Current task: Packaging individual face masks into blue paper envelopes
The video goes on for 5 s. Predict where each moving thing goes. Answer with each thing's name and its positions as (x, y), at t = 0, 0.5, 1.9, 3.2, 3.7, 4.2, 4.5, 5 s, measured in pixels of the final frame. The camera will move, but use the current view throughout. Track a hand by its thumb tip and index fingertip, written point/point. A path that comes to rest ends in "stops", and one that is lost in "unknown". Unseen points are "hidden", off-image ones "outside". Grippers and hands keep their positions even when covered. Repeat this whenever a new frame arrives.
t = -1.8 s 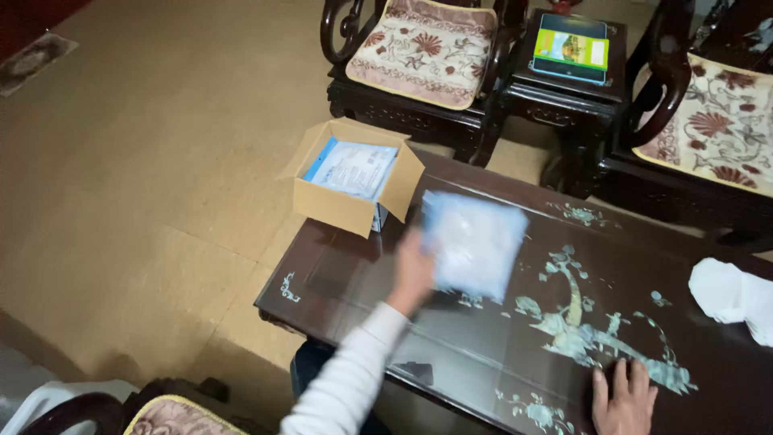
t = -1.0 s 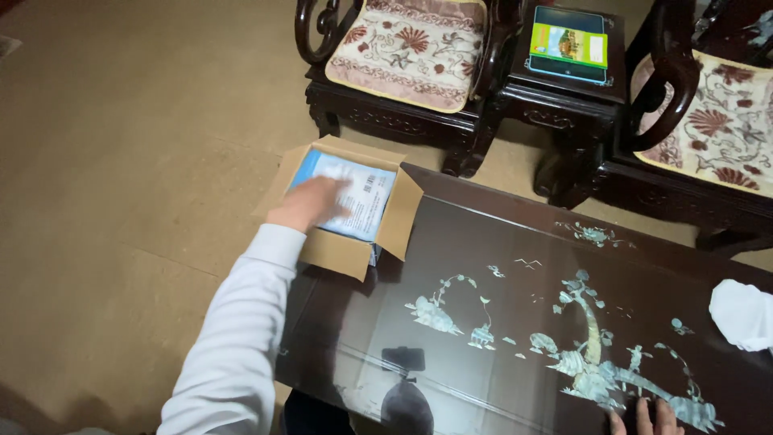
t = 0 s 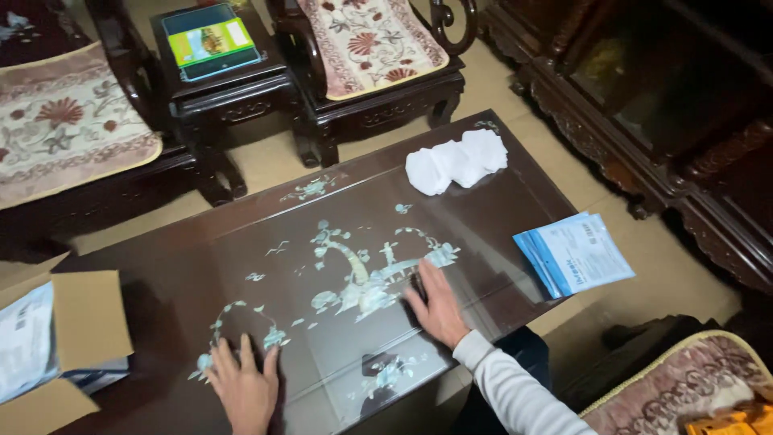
stack of white face masks: (430, 170) (419, 175) (397, 214) (312, 305) (183, 372) (181, 372) (169, 388) (169, 388)
white face mask: hidden hidden hidden hidden hidden hidden (297, 338) (324, 316)
left hand: (276, 352)/(243, 337) (274, 344)/(249, 337) (272, 341)/(247, 334) (317, 319)/(299, 317) (169, 393)/(125, 396) (158, 398)/(137, 392) (283, 351)/(278, 348) (322, 329)/(323, 331)
right hand: (407, 290)/(418, 262) (419, 187)/(425, 191) (435, 186)/(439, 169) (302, 307)/(313, 294) (368, 323)/(374, 293) (367, 325)/(376, 288) (343, 307)/(330, 309) (330, 330)/(334, 331)

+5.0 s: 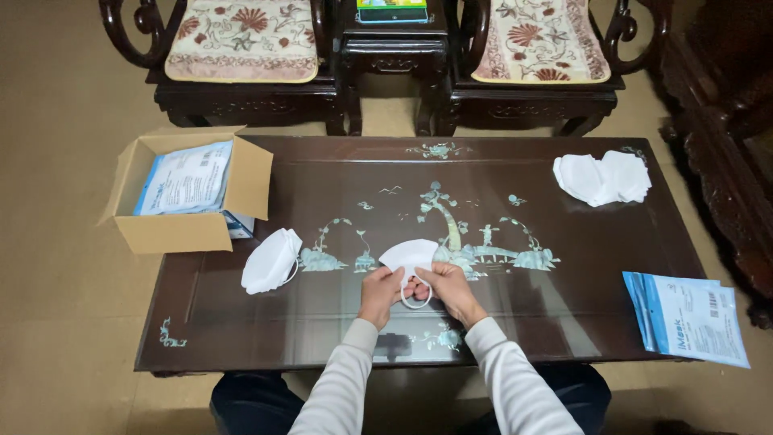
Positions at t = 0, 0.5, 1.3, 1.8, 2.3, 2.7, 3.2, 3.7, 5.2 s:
white face mask: (409, 257) (414, 277) (404, 271) (405, 271) (404, 271) (403, 273) (405, 274) (413, 279) (415, 272)
blue mask envelope: (694, 318) (694, 318) (696, 310) (687, 302) (665, 290) (678, 289) (502, 256) (494, 255) (431, 274)
left hand: (405, 267)/(402, 270) (403, 276)/(404, 270) (402, 271)/(401, 264) (403, 272)/(402, 266) (402, 272)/(400, 266) (401, 273)/(401, 266) (402, 273)/(398, 266) (411, 270)/(410, 270) (423, 274)/(418, 277)
right hand: (412, 271)/(413, 274) (432, 256)/(420, 262) (662, 310)/(694, 306) (646, 319)/(650, 308) (629, 303)/(639, 298) (662, 297)/(665, 291) (463, 273)/(477, 261) (469, 273)/(471, 270) (429, 277)/(436, 253)

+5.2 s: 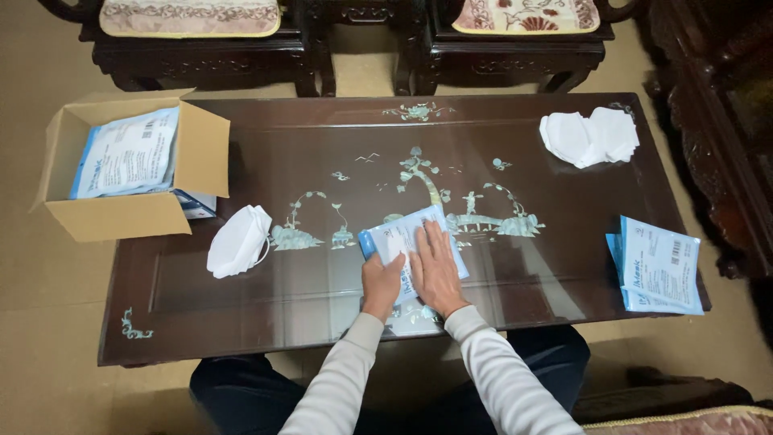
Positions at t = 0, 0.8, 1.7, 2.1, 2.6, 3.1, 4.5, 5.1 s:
blue mask envelope: (413, 250) (410, 253) (495, 233) (491, 237) (495, 237) (495, 237) (495, 237) (448, 240)
white face mask: hidden hidden hidden (276, 230) (383, 231) (381, 235) (380, 247) (406, 260)
left hand: (405, 251)/(400, 253) (378, 253)/(360, 242) (235, 252)/(209, 238) (256, 241)/(255, 236) (384, 243)/(378, 243) (378, 248)/(377, 248) (376, 242)/(374, 239) (406, 256)/(404, 255)
right hand: (411, 254)/(418, 228) (398, 262)/(401, 237) (481, 236)/(488, 217) (483, 233)/(501, 211) (386, 237)/(388, 248) (388, 246)/(388, 251) (456, 248)/(473, 235) (434, 251)/(435, 253)

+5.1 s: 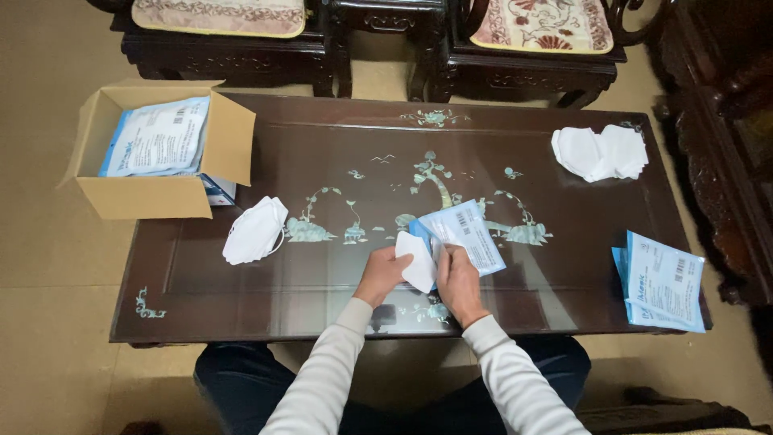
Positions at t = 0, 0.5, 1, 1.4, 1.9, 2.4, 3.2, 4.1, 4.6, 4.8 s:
blue mask envelope: (459, 243) (438, 249) (439, 248) (440, 247) (438, 249) (476, 246) (525, 247) stops
white face mask: (415, 260) (404, 254) (418, 244) hidden hidden hidden hidden hidden hidden hidden
left hand: (416, 256)/(413, 256) (396, 244)/(398, 250) (432, 249)/(419, 253) (425, 250)/(421, 261) (422, 251)/(414, 257) (362, 246)/(357, 241) (231, 247)/(208, 230) (374, 230)/(382, 233) (390, 244)/(388, 242) (390, 253)/(389, 247)
right hand: (444, 253)/(445, 254) (435, 250)/(442, 229) (434, 254)/(442, 227) (431, 254)/(438, 228) (427, 256)/(434, 231) (462, 252)/(469, 232) (505, 250)/(514, 231) (396, 235)/(397, 242) (402, 243)/(400, 243) (414, 242)/(405, 241)

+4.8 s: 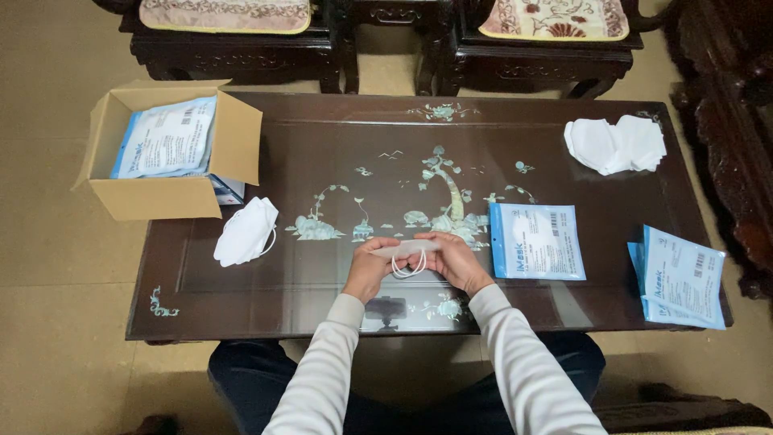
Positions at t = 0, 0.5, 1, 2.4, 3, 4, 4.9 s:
blue mask envelope: (537, 242) (537, 242) (536, 242) (426, 246) (426, 246) (476, 240) (525, 237)
left hand: (398, 249)/(398, 243) (398, 234)/(391, 234) (398, 238)/(394, 235) (421, 241)/(410, 247) (409, 250)/(405, 255) (366, 247)/(363, 244) (239, 251)/(212, 238)
right hand: (423, 238)/(414, 237) (417, 239)/(422, 232) (495, 248)/(517, 235) (423, 248)/(432, 220) (421, 248)/(429, 221) (466, 243)/(473, 221) (513, 238)/(520, 219)

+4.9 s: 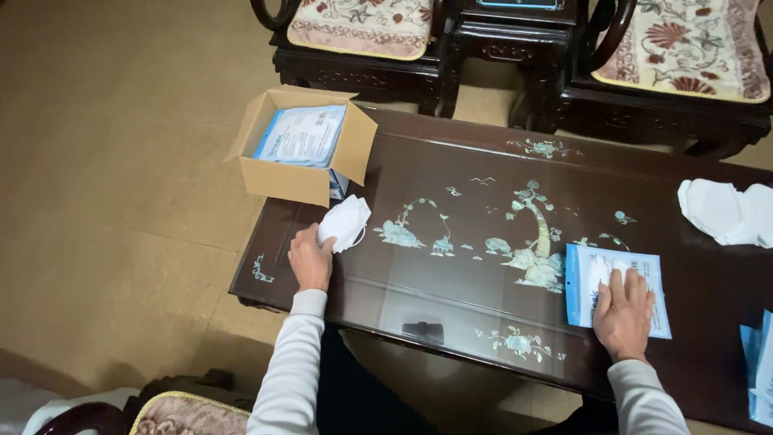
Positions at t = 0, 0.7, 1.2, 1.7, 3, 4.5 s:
blue mask envelope: (617, 291) (617, 291) (617, 291) (617, 291) (618, 291) (517, 279)
white face mask: hidden (386, 226) (469, 246) (479, 247) (477, 265) (497, 268)
left hand: (333, 240)/(315, 224) (368, 232)/(366, 227) (457, 252)/(457, 247) (474, 261)/(473, 263) (478, 260)/(470, 257) (511, 269)/(501, 270)
right hand: (604, 289)/(614, 271) (604, 287)/(616, 273) (601, 283)/(632, 271) (489, 260)/(487, 269) (579, 280)/(600, 271) (516, 277)/(530, 252)

